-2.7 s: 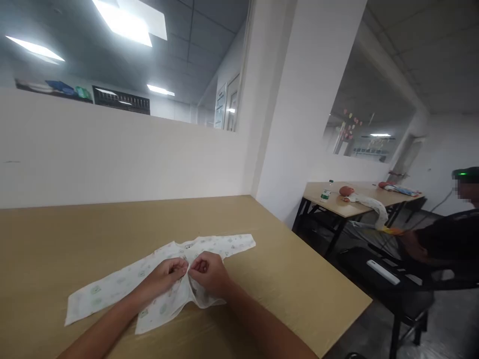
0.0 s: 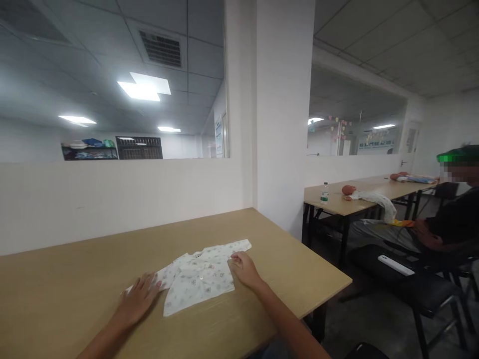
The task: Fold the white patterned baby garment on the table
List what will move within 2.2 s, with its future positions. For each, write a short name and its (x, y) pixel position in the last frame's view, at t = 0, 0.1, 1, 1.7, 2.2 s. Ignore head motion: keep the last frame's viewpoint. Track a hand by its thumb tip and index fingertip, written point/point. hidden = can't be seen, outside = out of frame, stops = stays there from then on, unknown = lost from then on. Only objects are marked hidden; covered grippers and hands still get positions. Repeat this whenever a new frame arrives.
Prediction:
white patterned baby garment: (198, 278) (196, 281) (198, 283) (198, 288) (196, 293)
left hand: (158, 286)/(153, 275) (152, 287)/(151, 278) (135, 283)/(124, 286) (162, 269)/(159, 265) (151, 279)/(149, 279)
right hand: (234, 263)/(230, 258) (231, 269)/(227, 262) (244, 250)/(241, 249) (229, 249)/(229, 246) (237, 255)/(240, 254)

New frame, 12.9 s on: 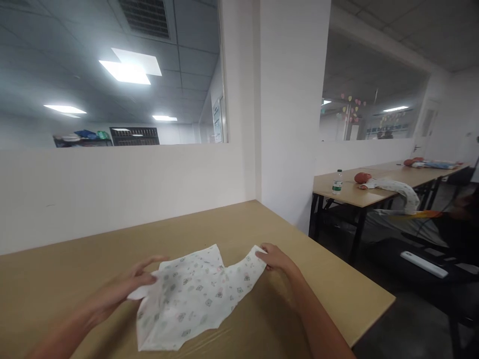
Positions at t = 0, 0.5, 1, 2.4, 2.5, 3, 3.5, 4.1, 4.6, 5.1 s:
white patterned baby garment: (191, 297) (194, 295) (193, 286) (197, 286) (195, 286) (190, 300) (193, 309) (193, 321) (197, 322) (187, 310)
left hand: (168, 270)/(168, 256) (178, 317)/(185, 288) (178, 327)/(191, 303) (170, 252)/(170, 250) (173, 252)/(171, 251) (154, 280)/(160, 279) unknown
right hand: (258, 253)/(260, 255) (253, 250)/(257, 252) (188, 308)/(191, 297) (213, 247)/(211, 247) (211, 246)/(217, 247) (225, 260)/(221, 261) (225, 308)/(223, 308) (207, 293)/(209, 272) (220, 283)/(218, 276) (223, 274)/(224, 273)

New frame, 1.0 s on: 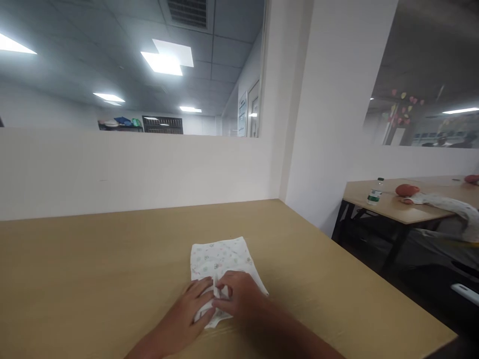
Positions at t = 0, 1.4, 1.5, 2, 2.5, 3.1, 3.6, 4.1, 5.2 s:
white patterned baby garment: (223, 274) (224, 274) (223, 274) (222, 287) (225, 296) (221, 307) (224, 309) (219, 295) (220, 296)
left hand: (209, 309)/(220, 290) (201, 238)/(199, 236) (205, 239)/(200, 237) (191, 262)/(194, 261) unknown
right hand: (219, 294)/(222, 285) (241, 241)/(238, 241) (239, 239)/(244, 242) (256, 256)/(251, 256) (257, 302)/(254, 302) (235, 284)/(235, 264) (247, 276)/(245, 269) (253, 269)/(255, 268) (230, 298)/(230, 269)

